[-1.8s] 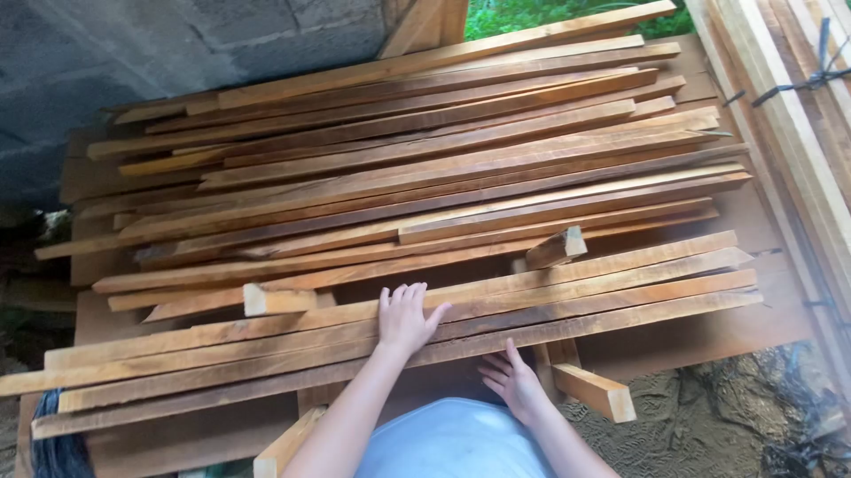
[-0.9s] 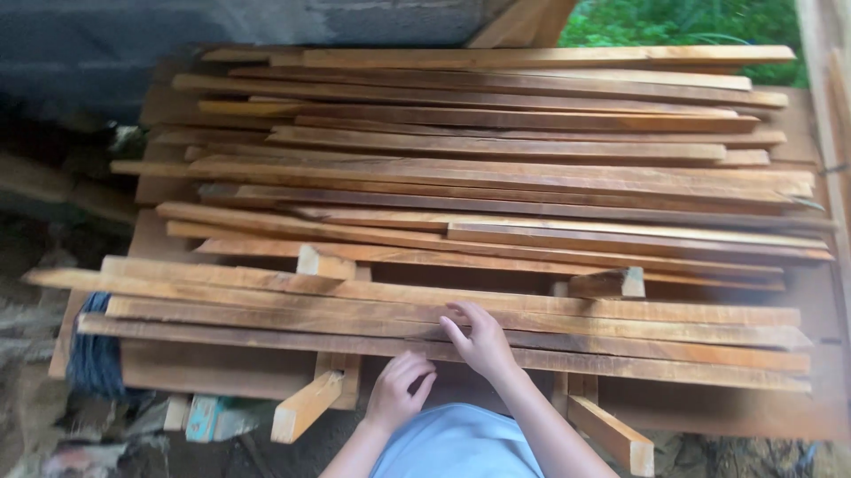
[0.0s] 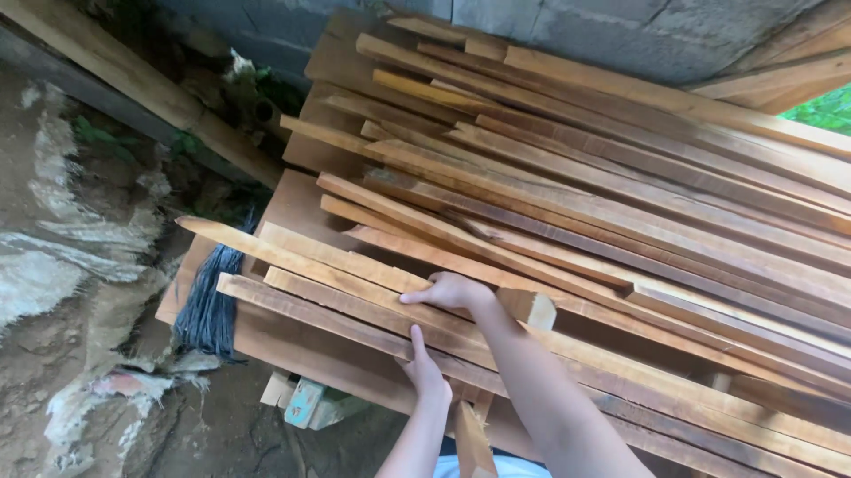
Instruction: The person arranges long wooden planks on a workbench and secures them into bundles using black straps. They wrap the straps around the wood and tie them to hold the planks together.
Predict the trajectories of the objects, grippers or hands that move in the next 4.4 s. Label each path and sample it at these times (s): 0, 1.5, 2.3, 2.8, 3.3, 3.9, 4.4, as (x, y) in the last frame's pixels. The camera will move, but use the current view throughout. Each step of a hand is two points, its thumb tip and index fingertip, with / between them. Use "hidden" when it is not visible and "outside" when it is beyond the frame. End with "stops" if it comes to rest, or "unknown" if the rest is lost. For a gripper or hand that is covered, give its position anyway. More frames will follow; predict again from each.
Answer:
bunch of long wooden planks: (565, 382) (530, 364) (543, 389) (564, 392) (575, 399) (560, 383) (542, 383)
left hand: (413, 331)/(405, 337) (341, 332)/(364, 325) (434, 338)/(384, 348) (602, 466)/(625, 398) (590, 443)/(627, 400) (563, 396)/(554, 392) (551, 392)/(552, 388)
right hand: (406, 299)/(433, 284) (370, 279)/(401, 268) (509, 420)/(525, 353) (644, 458)/(618, 459) (723, 462)/(662, 449) (599, 373)/(610, 359) (581, 384)/(574, 358)

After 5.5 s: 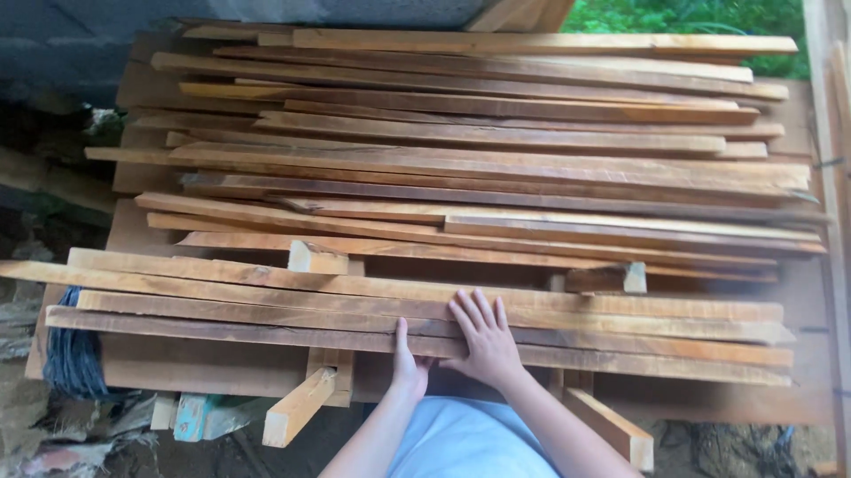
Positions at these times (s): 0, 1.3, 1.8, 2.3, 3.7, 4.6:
bunch of long wooden planks: (419, 321) (430, 316) (437, 307) (432, 307) (410, 297) (413, 275)
left hand: (398, 322)/(414, 327) (461, 358)/(482, 308) (401, 328)/(400, 284) (343, 347)/(340, 280) (268, 335)/(228, 282) (113, 337)/(95, 335)
right hand: (443, 365)/(453, 300) (561, 329)/(528, 338) (414, 349)/(428, 319) (402, 349)/(410, 289) (255, 338)/(238, 286) (83, 348)/(94, 335)

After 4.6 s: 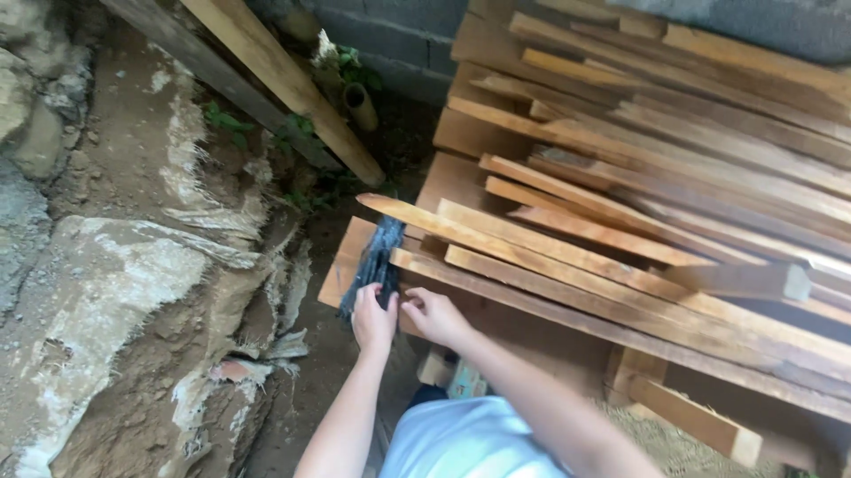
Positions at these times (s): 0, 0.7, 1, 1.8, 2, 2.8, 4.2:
single black strap: hidden (384, 268) (398, 262) (478, 210) (500, 215) (683, 271) (629, 303)
left hand: (396, 297)/(382, 289) (403, 315)/(396, 312) (415, 338)/(395, 303) (477, 306)/(499, 304) (499, 301)/(520, 295) (519, 314)/(535, 308) (616, 304)/(627, 309)
right hand: (405, 308)/(406, 296) (376, 277)/(379, 283) (412, 264)/(402, 259) (558, 241)/(553, 236) (561, 240)/(552, 238) (569, 243)/(571, 254) (635, 285)/(615, 272)

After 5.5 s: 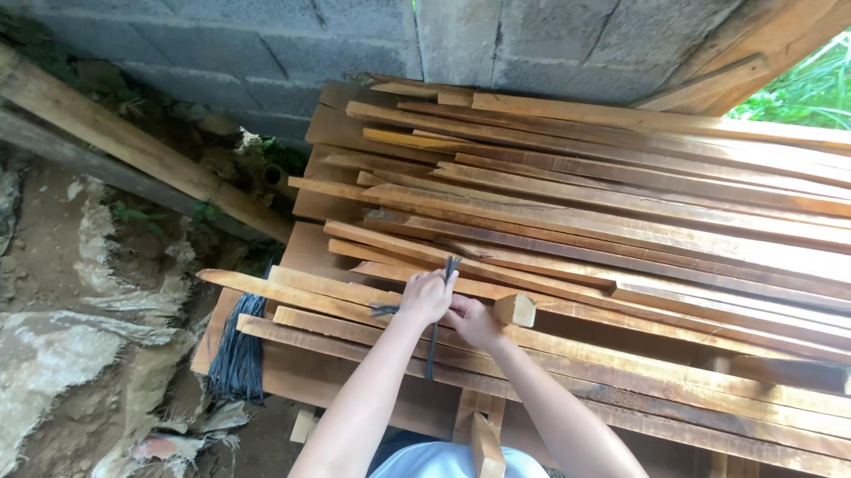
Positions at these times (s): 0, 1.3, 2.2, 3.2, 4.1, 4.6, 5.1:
single black strap: (435, 332) (438, 289) (443, 327) (446, 332) (444, 335) stops
left hand: (456, 276)/(449, 286) (443, 315)/(443, 335) (463, 250)/(461, 280) (455, 309)/(455, 315) (452, 315)/(450, 320) (450, 312)/(447, 318) (446, 310)/(446, 319)
right hand: (444, 315)/(436, 310) (443, 298)/(441, 296) (451, 305)/(446, 306) (454, 300)/(457, 304) (460, 318)/(457, 326) (453, 326)/(455, 321) (454, 326)/(447, 313)

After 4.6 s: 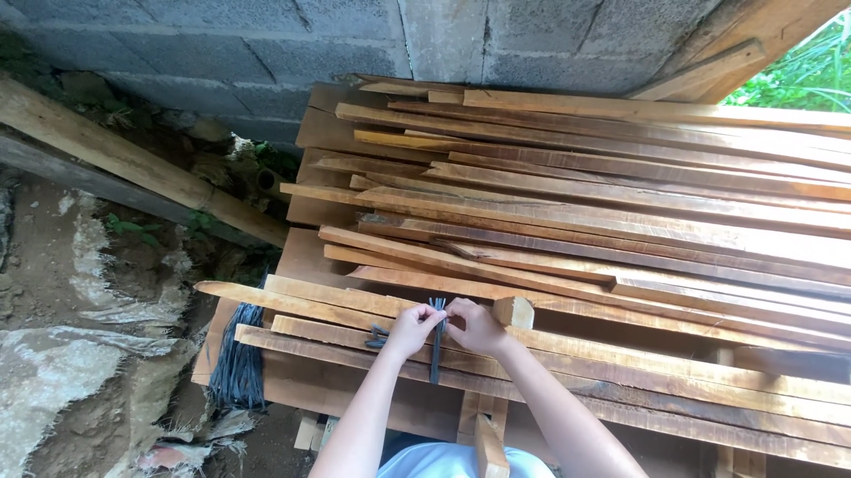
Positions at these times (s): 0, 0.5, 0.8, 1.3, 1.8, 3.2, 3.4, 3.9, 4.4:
left hand: (445, 314)/(442, 320) (441, 313)/(440, 322) (440, 320)/(445, 318) (445, 315)/(441, 336) (443, 341)/(442, 355) (413, 277)/(420, 278) (441, 333)/(435, 319) (430, 331)/(422, 337) (440, 308)/(439, 314)
right hand: (447, 328)/(449, 323) (449, 329)/(441, 316) (449, 326)/(439, 324) (439, 297)/(445, 309) (445, 294)/(451, 306) (447, 289)/(440, 310) stops

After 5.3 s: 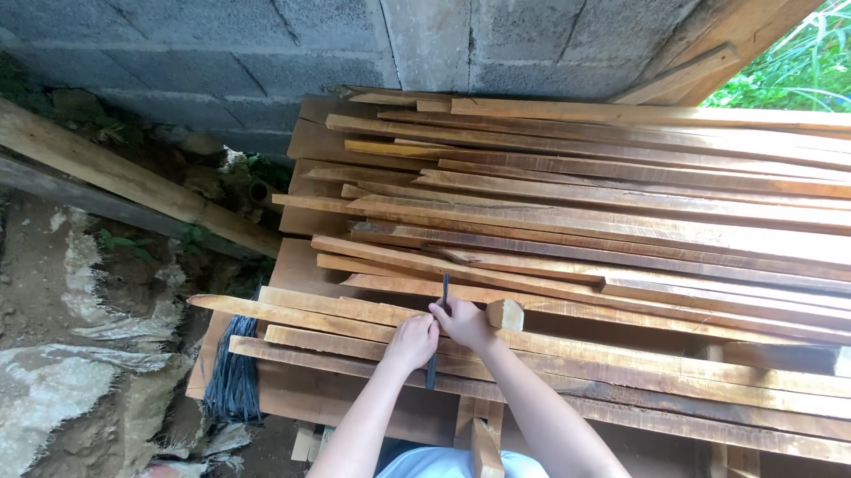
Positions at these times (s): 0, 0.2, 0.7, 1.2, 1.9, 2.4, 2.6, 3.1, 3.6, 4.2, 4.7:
right hand: (434, 306)/(439, 314) (439, 314)/(449, 325) (436, 306)/(440, 311) (441, 303)/(438, 309) (440, 305)/(446, 308) (441, 299)/(436, 307) (441, 300)/(436, 309) (443, 291)/(438, 298) (442, 307)/(444, 315) stops

